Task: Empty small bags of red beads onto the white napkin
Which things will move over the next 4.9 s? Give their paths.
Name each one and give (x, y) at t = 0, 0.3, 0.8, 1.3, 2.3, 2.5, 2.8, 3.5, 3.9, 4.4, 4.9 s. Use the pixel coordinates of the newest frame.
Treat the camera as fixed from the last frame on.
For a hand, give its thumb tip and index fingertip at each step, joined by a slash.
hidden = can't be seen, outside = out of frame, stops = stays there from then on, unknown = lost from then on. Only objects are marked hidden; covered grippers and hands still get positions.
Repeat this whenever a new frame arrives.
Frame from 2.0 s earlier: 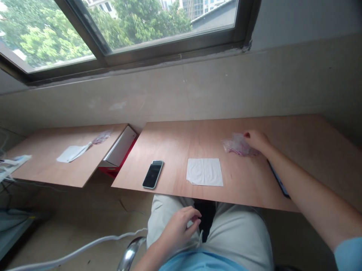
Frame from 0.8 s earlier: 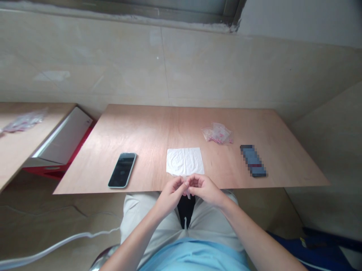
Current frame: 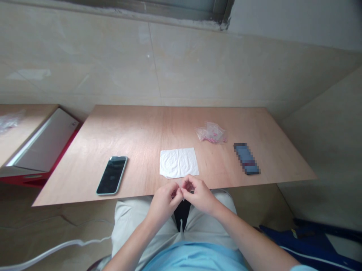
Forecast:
small clear plastic bag: (181, 190) (181, 188) (186, 192) (178, 191) (177, 189) (176, 189) (177, 190) (176, 190) (166, 173) (170, 165) (171, 161)
left hand: (181, 190)/(178, 199) (179, 191)/(175, 199) (189, 199)/(186, 175) (185, 191)/(187, 179) (182, 189)/(182, 181) (181, 191)/(181, 181) (182, 194)/(184, 182) (181, 195)/(182, 181) (173, 178)/(172, 165) (172, 170)/(173, 161) (171, 167)/(175, 158)
right hand: (183, 191)/(184, 190) (187, 190)/(188, 190) (185, 187)/(185, 187) (186, 191)/(183, 193) (189, 197)/(183, 193) (190, 195)/(181, 188) (190, 201)/(176, 190) (188, 201)/(175, 188) (191, 171)/(189, 162) (173, 172)/(176, 154) (173, 171)/(175, 152)

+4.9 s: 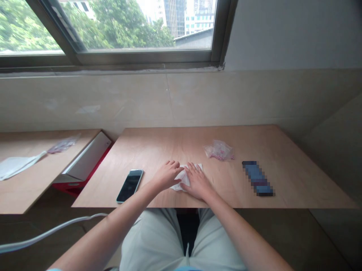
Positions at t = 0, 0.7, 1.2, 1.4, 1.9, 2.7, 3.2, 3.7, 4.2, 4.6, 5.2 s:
small clear plastic bag: (180, 175) (178, 158) (178, 157) (176, 158) stops
small clear plastic bag: hidden hidden hidden hidden (221, 145) (187, 204) (189, 200) (192, 210) (188, 219) (189, 221) (192, 216)
left hand: (180, 180)/(184, 172) (176, 159)/(179, 152) (177, 161)/(179, 151) (176, 162)/(176, 149) (189, 223)/(197, 222) (177, 203)/(176, 196) (177, 196)/(180, 192) (183, 203)/(184, 204) (190, 218)/(191, 221) (189, 217)/(187, 228) (188, 218)/(189, 211)
right hand: (181, 184)/(184, 167) (181, 184)/(183, 167) (210, 149)/(208, 141) (216, 145)/(218, 136) (224, 143)/(223, 139) (198, 196)/(200, 196) (198, 197)/(199, 200) (191, 210)/(193, 213) (187, 217)/(189, 220) (187, 218)/(192, 220) (196, 211)/(195, 217)

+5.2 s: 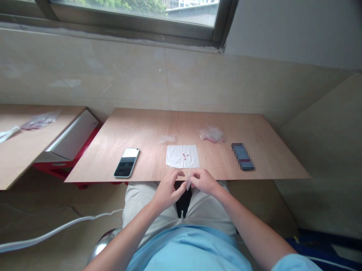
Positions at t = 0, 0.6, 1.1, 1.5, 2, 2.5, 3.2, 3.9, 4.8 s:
small clear plastic bag: (188, 183) (184, 186) (174, 176) (172, 173) (177, 155) (177, 153) (179, 153) stops
left hand: (185, 183)/(186, 179) (188, 181)/(189, 174) (169, 163)/(179, 161) (180, 173)/(179, 162) (176, 161)/(178, 151) (176, 157)/(179, 151) (176, 157)/(180, 150) (177, 158)/(177, 150) (177, 155)/(177, 151)
right hand: (191, 179)/(190, 184) (191, 177)/(194, 183) (187, 177)/(189, 179) (187, 177)/(188, 178) (182, 163)/(182, 148) (177, 159)/(180, 145) (178, 159)/(181, 145) unknown

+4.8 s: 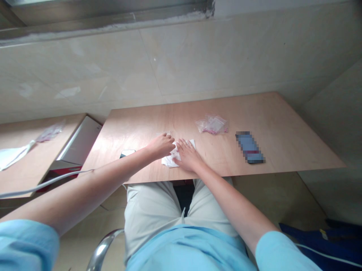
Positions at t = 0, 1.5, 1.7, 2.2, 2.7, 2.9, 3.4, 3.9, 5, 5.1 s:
small clear plastic bag: (174, 151) (173, 151) (174, 152) (172, 152) (170, 147) (163, 143) (165, 161) (167, 171) (170, 165) (171, 166)
left hand: (171, 154)/(171, 149) (170, 147)/(170, 148) (170, 148)/(171, 149) (168, 148)/(167, 151) (167, 146)/(168, 144) (169, 146)/(168, 140) (157, 163)/(163, 152) (155, 164)/(159, 169) (157, 166)/(158, 160) (157, 166)/(157, 159)
right hand: (173, 158)/(176, 142) (173, 158)/(176, 142) (173, 158)/(176, 142) (173, 159)/(175, 143) (173, 158)/(176, 142) (178, 146)/(181, 135) (165, 169)/(166, 164) (170, 171)/(175, 173) (176, 165)/(180, 166) (177, 164)/(180, 166)

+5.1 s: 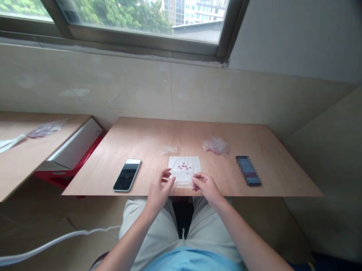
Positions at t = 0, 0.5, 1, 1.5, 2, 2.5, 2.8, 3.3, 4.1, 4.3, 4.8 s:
small clear plastic bag: (183, 179) (181, 175) (173, 150) (173, 149) (174, 148) (172, 150) stops
small clear plastic bag: hidden hidden hidden hidden hidden (221, 141) (213, 149) (188, 205) stops
left hand: (174, 178)/(173, 171) (173, 175)/(175, 173) (180, 151)/(180, 151) (175, 152)/(174, 153) (176, 149)/(175, 151) (181, 177)/(183, 172) (178, 191)/(180, 190) (188, 199)/(187, 204) (194, 203)/(188, 203) (193, 202)/(189, 203) (190, 203)/(188, 208)
right hand: (192, 178)/(193, 180) (195, 175)/(194, 179) (197, 174)/(197, 176) (213, 157)/(212, 159) unknown

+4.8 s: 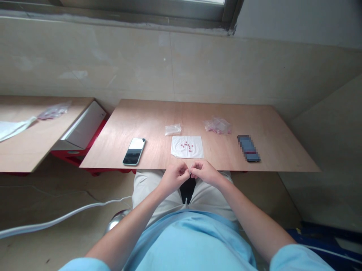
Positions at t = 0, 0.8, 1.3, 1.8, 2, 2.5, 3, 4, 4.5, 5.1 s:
small clear plastic bag: (189, 172) (192, 175) (186, 170) (185, 167) (180, 166) (177, 146) (181, 140) (177, 127) (177, 127) (176, 124)
left hand: (190, 172)/(187, 176) (198, 181)/(197, 161) (190, 167)/(191, 161) (188, 163)/(191, 160) (182, 157)/(186, 157) (180, 148)/(179, 143) (185, 147)/(182, 143) (180, 125)/(178, 118) (180, 130)/(180, 122) (178, 130)/(178, 120)
right hand: (190, 172)/(192, 173) (193, 166)/(199, 173) (194, 165)/(193, 162) (194, 166)/(193, 162) (199, 158)/(198, 153) (184, 152)/(188, 135) (181, 149)/(187, 136) (182, 150)/(187, 135) (185, 145)/(187, 132) (215, 119)/(216, 120)

